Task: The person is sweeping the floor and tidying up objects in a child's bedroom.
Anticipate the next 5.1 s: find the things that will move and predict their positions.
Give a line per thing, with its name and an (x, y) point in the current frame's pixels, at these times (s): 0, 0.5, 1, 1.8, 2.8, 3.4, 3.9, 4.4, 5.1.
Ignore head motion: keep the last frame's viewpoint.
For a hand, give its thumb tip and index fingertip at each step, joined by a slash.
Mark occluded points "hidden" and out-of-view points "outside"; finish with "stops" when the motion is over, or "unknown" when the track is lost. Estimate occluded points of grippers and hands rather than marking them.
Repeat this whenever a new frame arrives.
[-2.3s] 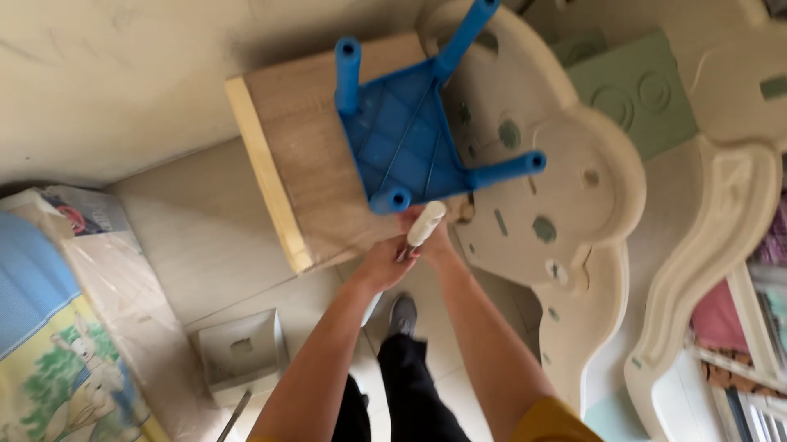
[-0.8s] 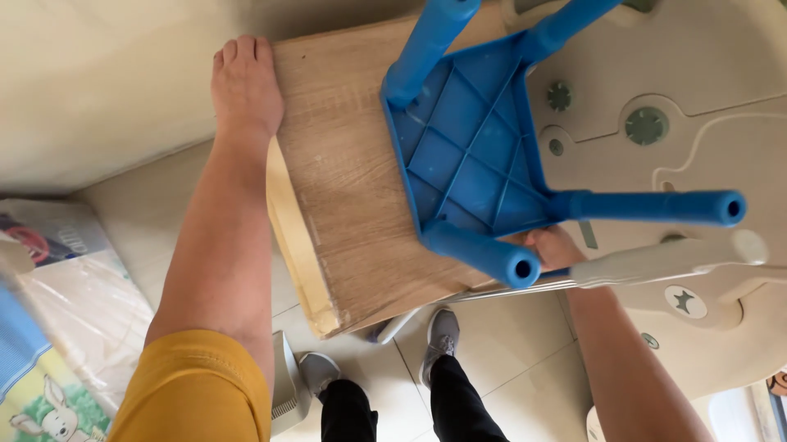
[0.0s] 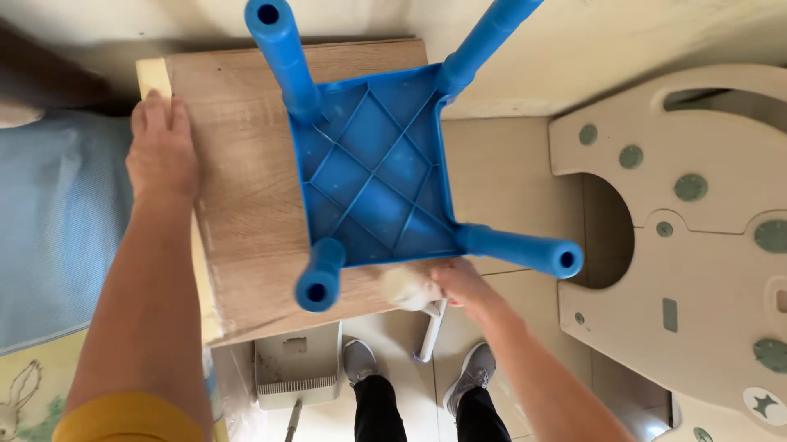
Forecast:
broom with metal handle and purple bristles: (430, 304) (367, 311) (411, 323) (633, 292) (657, 192) (580, 295) (553, 299) (458, 294) (423, 300)
wooden bedside cabinet: (277, 196) (232, 186) (299, 260) stops
blue plastic child's chair: (375, 169) (331, 171) stops
orange ball: hidden hidden hidden hidden (441, 346) (441, 346) (515, 323) (430, 316) hidden
dark pink ball: hidden hidden hidden hidden hidden (344, 324) (344, 324) (344, 324) (319, 286)
left hand: (180, 133)/(173, 93) (167, 197)/(145, 154) (374, 330)/(388, 313) (435, 389)/(432, 373) (541, 296)/(546, 301) (462, 356)/(459, 352) (496, 341)/(498, 308) (422, 311)/(383, 294) (314, 263)/(292, 262)
right hand: (433, 268)/(429, 267) (398, 279)/(396, 275) (400, 296)/(392, 334) (649, 330)/(649, 325) (681, 222)/(675, 217) (611, 326)/(602, 304) (591, 351)/(581, 321) (460, 333)/(469, 302) (417, 343)/(433, 314)

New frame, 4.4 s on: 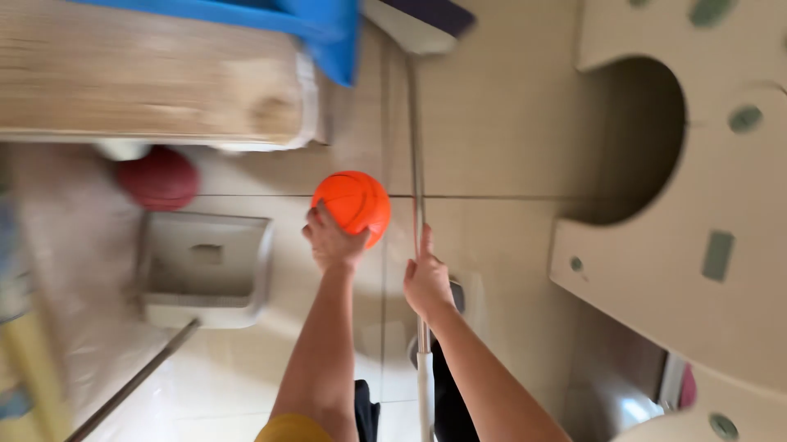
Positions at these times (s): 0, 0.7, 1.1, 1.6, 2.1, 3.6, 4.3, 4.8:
broom with metal handle and purple bristles: (419, 209) (370, 211) (368, 217) (367, 208) (375, 189) (382, 177) (467, 211) (541, 371)
orange ball: (350, 209) hidden hidden hidden (149, 233) hidden hidden hidden
dark pink ball: (159, 178) (238, 172) (241, 166) hidden hidden hidden hidden hidden
left hand: (369, 227)/(319, 199) (241, 154)/(210, 149) (227, 160)/(209, 174) (257, 124)/(247, 125) (234, 193)/(165, 191) (260, 145)/(238, 122) (309, 265)/(318, 267) (228, 355)/(245, 355)
right hand: (414, 260)/(432, 221) (354, 265)/(381, 231) (351, 264)/(379, 230) (351, 267)/(379, 231) (362, 265)/(388, 228) (372, 250)/(397, 212) (507, 267)/(497, 229) (572, 423)/(564, 393)

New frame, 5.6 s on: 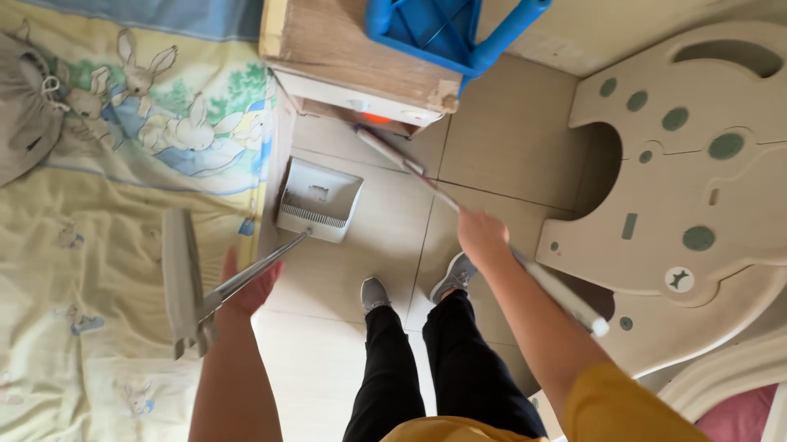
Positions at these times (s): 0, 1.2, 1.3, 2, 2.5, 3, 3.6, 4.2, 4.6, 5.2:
broom with metal handle and purple bristles: (455, 206) (454, 148) (449, 143) (472, 224) (634, 212) (594, 241) (571, 263) (532, 302) (423, 252) (436, 324)
gray long-handled dustpan: (318, 201) (338, 232) (337, 232) (356, 236) (425, 213) (449, 211) (405, 248) (363, 267) (300, 291) (301, 288)
left hand: (240, 253)/(278, 260) (314, 283)/(311, 290) (314, 285)/(312, 292) (340, 282)/(341, 289) (412, 266)/(413, 275) (456, 255)/(456, 262) (391, 302)/(390, 309) (324, 341)/(324, 348) (265, 369)/(266, 375) (285, 351)/(288, 355)
right hand: (465, 225)/(461, 219) (440, 156)/(439, 155) (439, 154)/(435, 150) (484, 239)/(480, 233) (641, 233)/(633, 227) (602, 249)/(601, 242) (571, 279)/(571, 279) (538, 321)/(531, 307) (424, 271)/(423, 267) (456, 343)/(442, 324)

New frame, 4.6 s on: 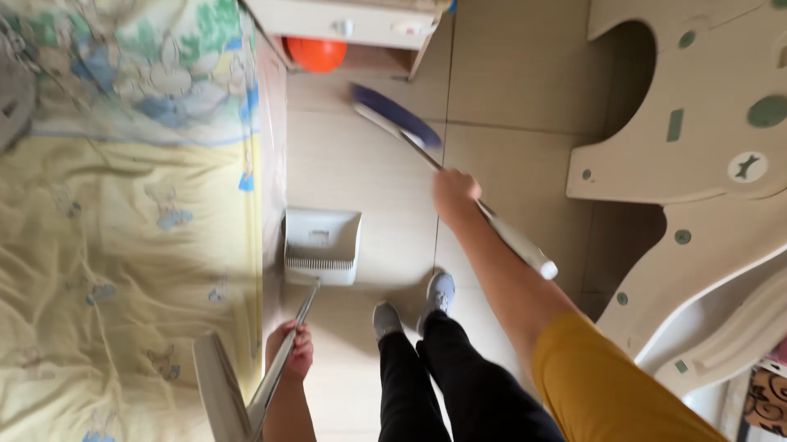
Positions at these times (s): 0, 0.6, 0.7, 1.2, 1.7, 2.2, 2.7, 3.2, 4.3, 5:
broom with metal handle and purple bristles: (445, 174) (469, 248) (534, 256) (574, 269) (625, 273) (698, 177) (653, 121) (669, 28) outside outside
gray long-handled dustpan: (321, 246) (324, 246) (333, 241) (461, 226) (495, 213) (554, 121) (546, 84) outside outside outside
left hand: (293, 319)/(295, 324) (311, 298)/(314, 301) (325, 301)/(328, 307) (417, 267)/(417, 276) (459, 224)/(458, 230) (514, 129)/(511, 135) (510, 83)/(509, 85) outside/(539, 5) outside outside
right hand: (448, 194)/(446, 191) (494, 263)/(476, 247) (543, 271)/(530, 250) (570, 286)/(572, 280) (642, 319)/(635, 292) (684, 219)/(697, 209) (680, 157)/(662, 151) (662, 56)/(659, 56) outside outside

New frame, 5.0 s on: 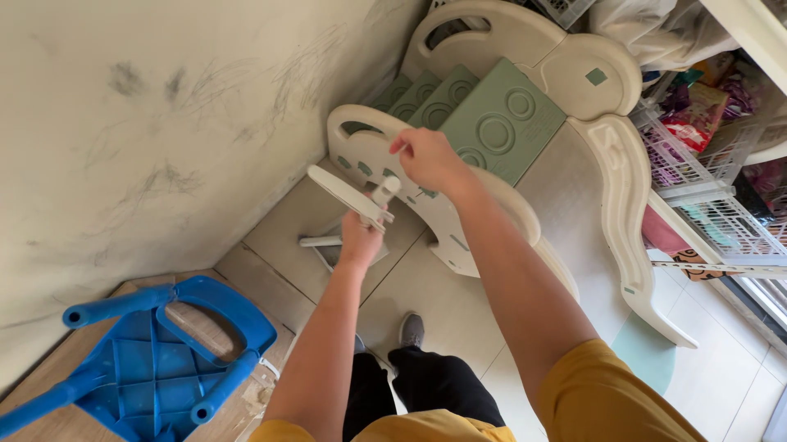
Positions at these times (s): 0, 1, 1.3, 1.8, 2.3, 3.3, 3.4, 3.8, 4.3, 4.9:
broom with metal handle and purple bristles: (375, 206) (334, 215) (332, 195) (316, 151) (250, 166) (296, 161) (300, 163) (298, 172) (294, 179) (299, 178)
gray long-handled dustpan: (344, 248) (398, 229) (381, 219) (313, 186) (292, 198) (275, 211) (275, 213) (258, 222) (260, 220) (266, 211)
left hand: (383, 211)/(376, 200) (370, 197)/(357, 191) (357, 175)/(349, 165) (302, 139)/(287, 125) (241, 161)/(222, 162) (247, 176)/(200, 172) (245, 177)/(220, 171) (226, 159)/(221, 154) (225, 179)/(203, 175) (231, 150)/(219, 147)
right hand: (407, 155)/(395, 149) (440, 189)/(430, 156) (360, 171)/(334, 141) (282, 76)/(287, 55) (211, 146)/(217, 110) (239, 167)/(240, 149) (244, 163)/(254, 156) (246, 149)/(249, 136) (243, 179)/(248, 167) (246, 144)/(252, 125)

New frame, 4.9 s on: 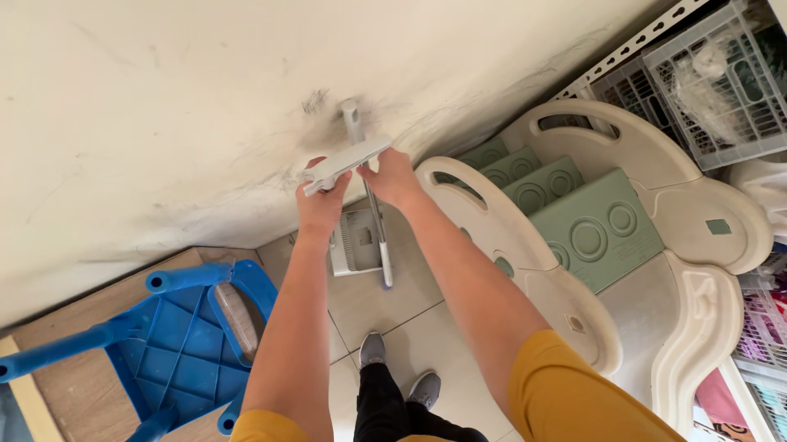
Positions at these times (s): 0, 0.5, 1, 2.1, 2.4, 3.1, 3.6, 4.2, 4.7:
broom with metal handle and purple bristles: (371, 199) (368, 204) (343, 75) stops
gray long-handled dustpan: (357, 241) (359, 246) (369, 252) (402, 132) stops
beige and green toddler slide: (603, 252) (603, 252) (603, 252) (593, 274) (589, 267) (587, 269) (582, 265) (585, 267) (586, 272)
left hand: (348, 171)/(337, 164) (355, 193)/(322, 178) (347, 227)/(294, 214) (465, 189)/(436, 174) (468, 201)/(434, 183) (447, 175)/(442, 177) (452, 190)/(432, 188) (462, 190)/(447, 190) (444, 195)/(438, 196)
right hand: (360, 168)/(372, 152) (370, 180)/(375, 155) (394, 197)/(399, 167) (491, 215)/(493, 212) (488, 222)/(500, 216) (477, 216)/(473, 205) (480, 224)/(475, 208) (488, 229)/(494, 221) (495, 221)/(498, 217)

